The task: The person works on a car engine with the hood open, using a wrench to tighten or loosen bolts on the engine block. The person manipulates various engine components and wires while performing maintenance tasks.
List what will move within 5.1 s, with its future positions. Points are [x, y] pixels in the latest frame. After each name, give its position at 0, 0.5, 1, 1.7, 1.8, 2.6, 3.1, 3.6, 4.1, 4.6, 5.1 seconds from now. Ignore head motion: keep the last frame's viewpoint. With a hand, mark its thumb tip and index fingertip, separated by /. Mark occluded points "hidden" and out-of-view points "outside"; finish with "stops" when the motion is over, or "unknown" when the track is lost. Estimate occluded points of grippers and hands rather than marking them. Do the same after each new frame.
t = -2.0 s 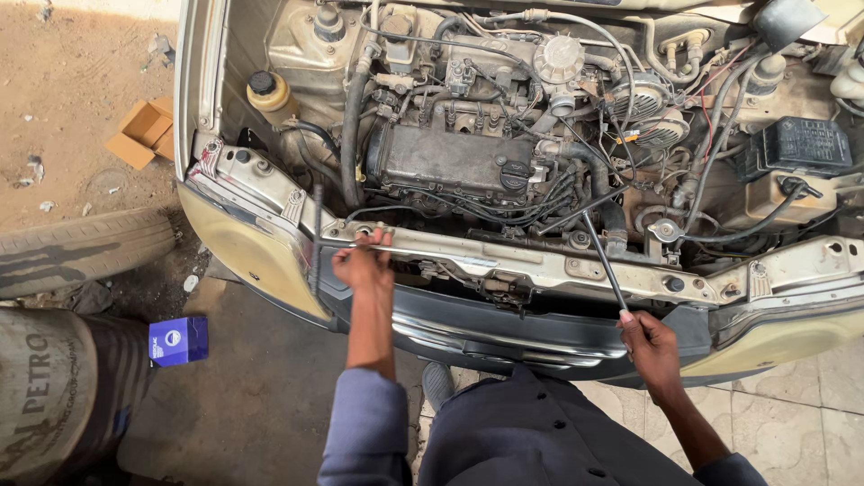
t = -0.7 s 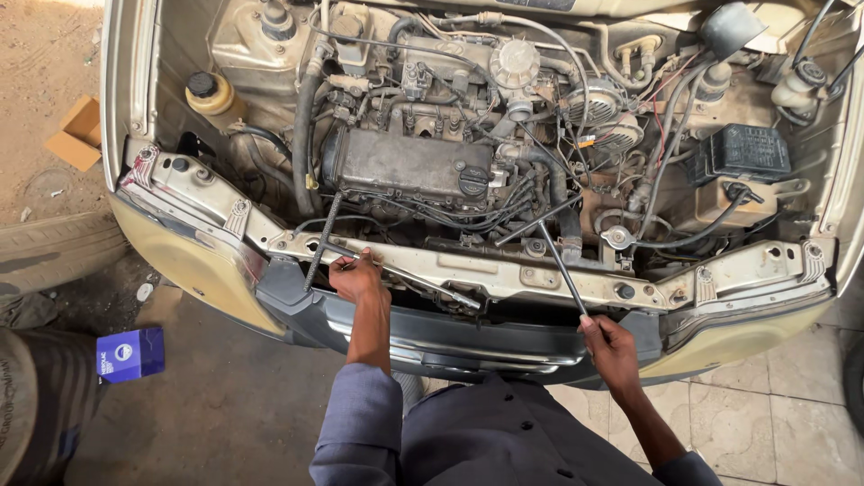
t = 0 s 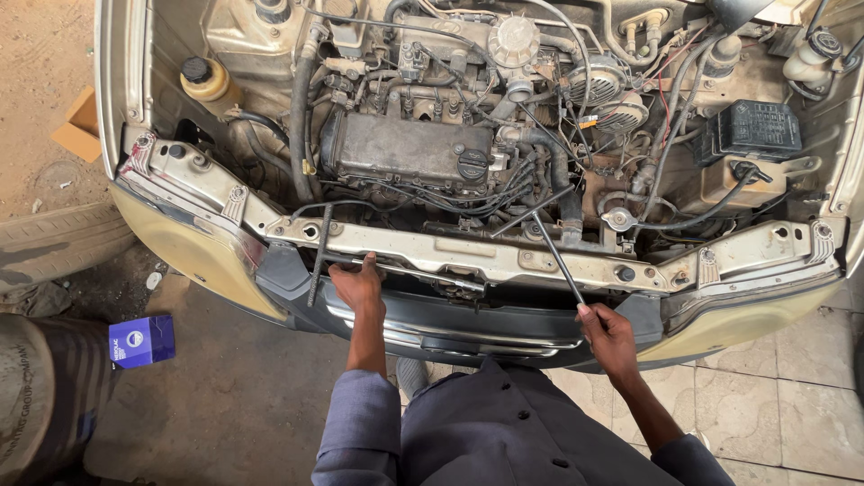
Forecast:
T-handle socket wrench with ribbed crossbar: [378, 265] [381, 271] [388, 271] [362, 248] [353, 240] [342, 228] [339, 225] [333, 222] [329, 225] [329, 222] [343, 221]
T-handle wrench with long black socket: [563, 267] [563, 270] [564, 263] [559, 260] [562, 259] [560, 246] [565, 248] [565, 256] [564, 259] [617, 274] [627, 276]
left hand: [374, 255]/[355, 265] [376, 257]/[366, 264] [379, 261]/[382, 268] [355, 233]/[363, 243] [343, 223]/[351, 232] [337, 215]/[346, 227] [329, 219]/[342, 231] [323, 215]/[336, 232] [306, 223]/[307, 242] [286, 219]/[253, 208] [294, 234]/[283, 220]
right hand: [582, 308]/[578, 325] [583, 309]/[580, 328] [584, 305]/[579, 321] [581, 301]/[577, 316] [584, 301]/[581, 315] [576, 292]/[571, 309] [585, 292]/[579, 309] [583, 300]/[577, 316] [581, 305]/[576, 321] [611, 310]/[599, 324] [622, 315]/[610, 331]

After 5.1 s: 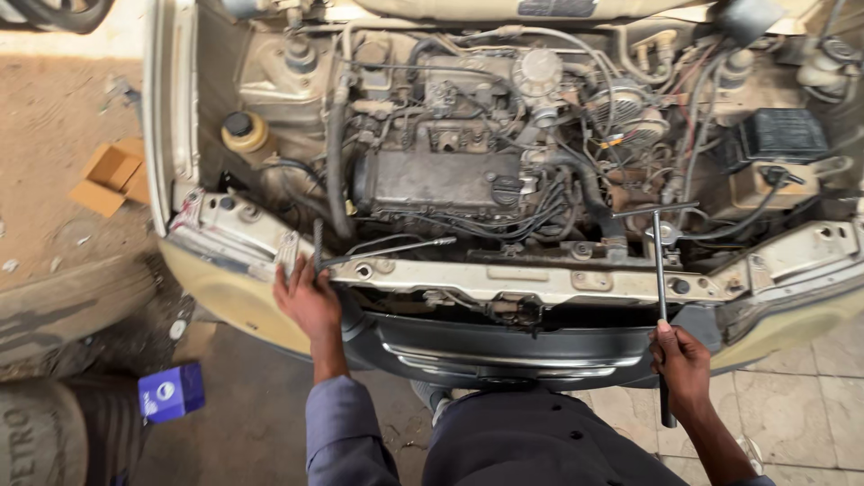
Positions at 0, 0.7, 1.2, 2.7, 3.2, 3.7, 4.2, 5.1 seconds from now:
T-handle socket wrench with ribbed crossbar: [371, 254] [360, 242] [360, 239] [346, 228] [276, 259] [277, 323] [352, 294] [370, 306]
T-handle wrench with long black socket: [661, 286] [640, 289] [633, 286] [622, 299] [615, 281] [620, 259] [594, 253] [595, 264]
left hand: [325, 271]/[312, 258] [347, 265]/[341, 251] [349, 261]/[344, 244] [351, 238]/[349, 243] [218, 264]/[231, 264] [213, 334]/[230, 332] [316, 292]/[322, 301] [345, 292]/[346, 299]
right hand: [662, 325]/[651, 342] [645, 324]/[638, 342] [638, 321]/[631, 340] [628, 328]/[621, 348] [623, 313]/[618, 334] [628, 293]/[621, 310] [607, 283]/[602, 301] [611, 293]/[606, 311]

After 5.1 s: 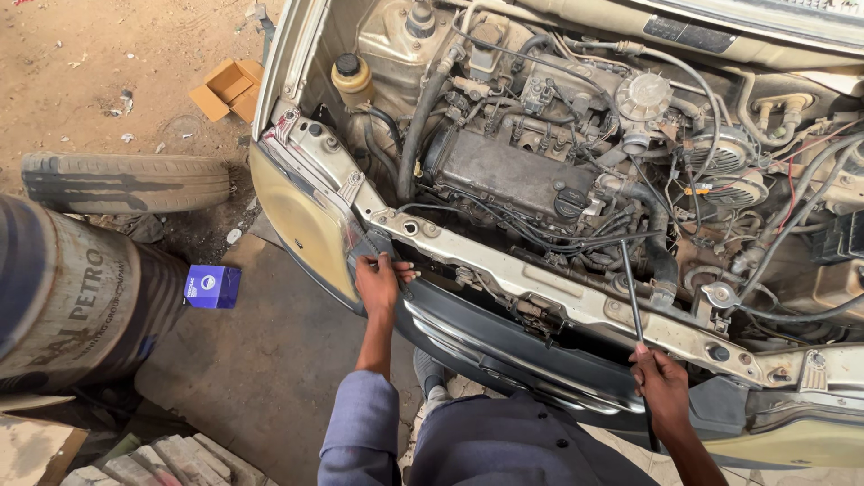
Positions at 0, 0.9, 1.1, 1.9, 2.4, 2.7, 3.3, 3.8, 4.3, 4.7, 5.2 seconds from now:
T-handle wrench with long black socket: [636, 313] [636, 319] [636, 322] [645, 332] [714, 321] [719, 298] [617, 267] [608, 265] [625, 250] [650, 253] [669, 270]
left hand: [384, 252]/[383, 259] [389, 258]/[388, 263] [402, 265]/[396, 266] [407, 268]/[386, 271] [455, 246]/[452, 243] [614, 224]/[615, 172] [671, 221]/[715, 191] [644, 245]/[700, 222] [658, 259]/[704, 240] [701, 275]/[741, 271] [732, 288]/[767, 290]
right hand: [642, 347]/[630, 363] [642, 354]/[632, 370] [642, 356]/[632, 373] [647, 368]/[637, 387] [692, 363]/[672, 371] [706, 329]/[678, 332] [608, 297]/[587, 304] [592, 274]/[573, 276] [592, 259]/[581, 254] [618, 266]/[610, 261] [633, 272]/[623, 263]

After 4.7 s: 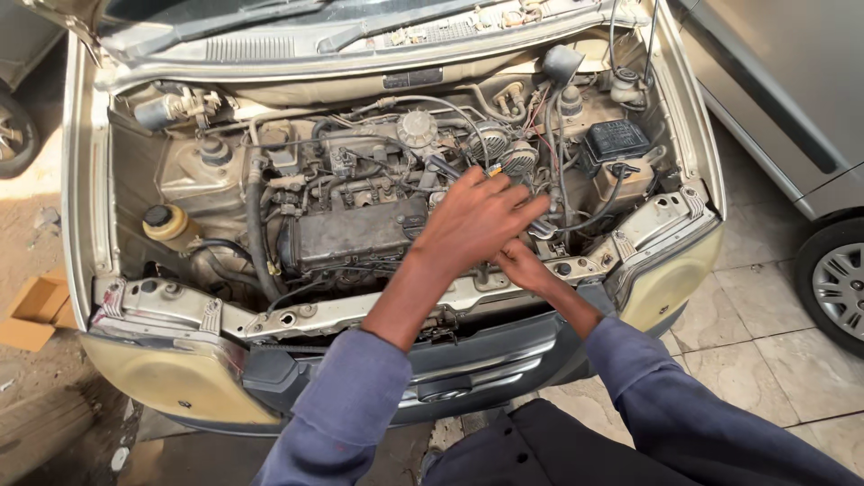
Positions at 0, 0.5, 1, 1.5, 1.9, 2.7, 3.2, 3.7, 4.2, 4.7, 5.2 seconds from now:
T-handle wrench with long black socket: [489, 227] [508, 231] [511, 229] [513, 229] [503, 225] [493, 237] [491, 228] [495, 225] [495, 225] [488, 214] [488, 223]
left hand: [515, 220]/[531, 203] [538, 217]/[555, 206] [549, 212]/[557, 202] [562, 227]/[562, 185] [503, 198]/[505, 189] [502, 225]/[482, 141] [489, 216]/[493, 161] [497, 205]/[480, 210] [558, 227]/[558, 246] [493, 197]/[488, 176] [538, 220]/[555, 162]
right hand: [483, 251]/[476, 252] [494, 249]/[485, 248] [493, 254]/[487, 253] [491, 259]/[484, 259] [505, 248]/[506, 219] [495, 189]/[507, 174] [501, 218]/[489, 175] [508, 158]/[496, 131] [419, 176]/[407, 141] [401, 229]/[368, 196] [433, 276]/[381, 226]

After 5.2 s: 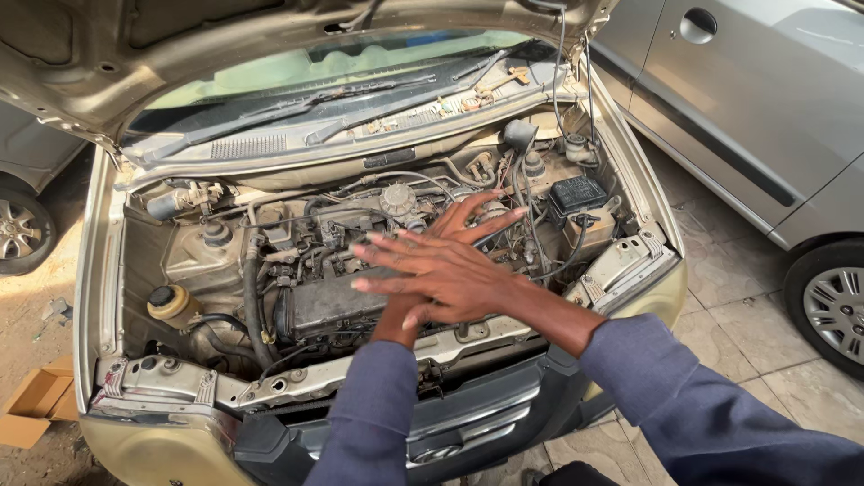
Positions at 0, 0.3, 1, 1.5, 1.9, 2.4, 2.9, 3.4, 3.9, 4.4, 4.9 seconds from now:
left hand: [507, 270]/[515, 218] [512, 264]/[533, 221] [414, 225]/[427, 218] [470, 268]/[493, 307] [503, 226]/[525, 240] [424, 309]/[431, 300] [468, 272]/[486, 224] [399, 233]/[403, 223] [430, 263]/[411, 277] [530, 272]/[531, 288] [459, 292]/[447, 258]
right hand: [410, 329]/[361, 287] [418, 314]/[371, 276] [463, 260]/[442, 203] [417, 209]/[414, 183] [372, 288]/[360, 251] [383, 334]/[344, 312] [380, 367]/[327, 319] [437, 268]/[398, 245] [453, 199]/[452, 203] [398, 246]/[407, 221] [390, 295]/[361, 268]

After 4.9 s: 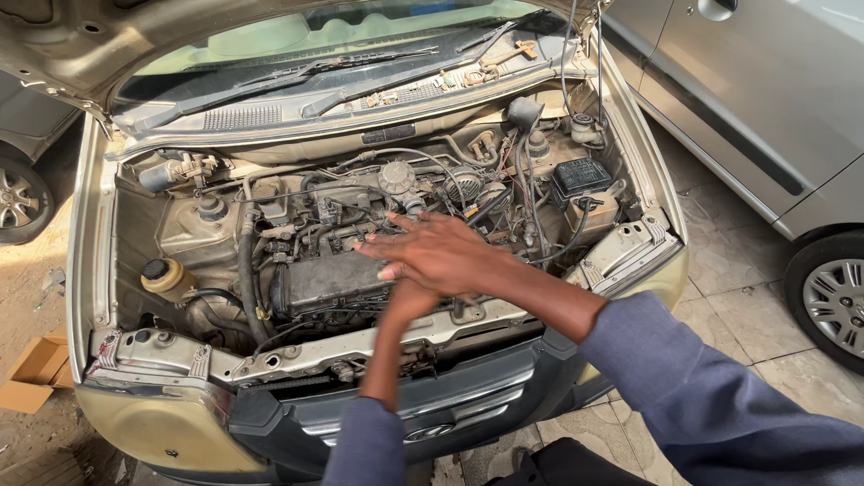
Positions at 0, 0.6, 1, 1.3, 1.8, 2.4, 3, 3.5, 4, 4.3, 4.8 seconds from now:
T-handle wrench with long black socket: [462, 254] [467, 245] [465, 242] [461, 244] [459, 264] [476, 266] [477, 267] [478, 257] [468, 249] [466, 260] [471, 243]
left hand: [456, 273]/[445, 238] [442, 190]/[464, 151] [478, 240]/[503, 202] [470, 231]/[487, 200] [435, 244]/[424, 234] [526, 280]/[521, 298] [516, 306]/[522, 301] [507, 253]/[528, 201] [486, 228]/[498, 201] [426, 220]/[432, 208] [495, 261]/[509, 297]
right hand: [385, 275]/[357, 247] [419, 323]/[384, 296] [419, 313]/[385, 284] [430, 302]/[391, 255] [479, 218]/[458, 186] [434, 213]/[402, 209] [403, 306]/[366, 262] [410, 330]/[364, 272] [453, 298]/[397, 295] [484, 250]/[463, 201] [429, 197]/[424, 191]

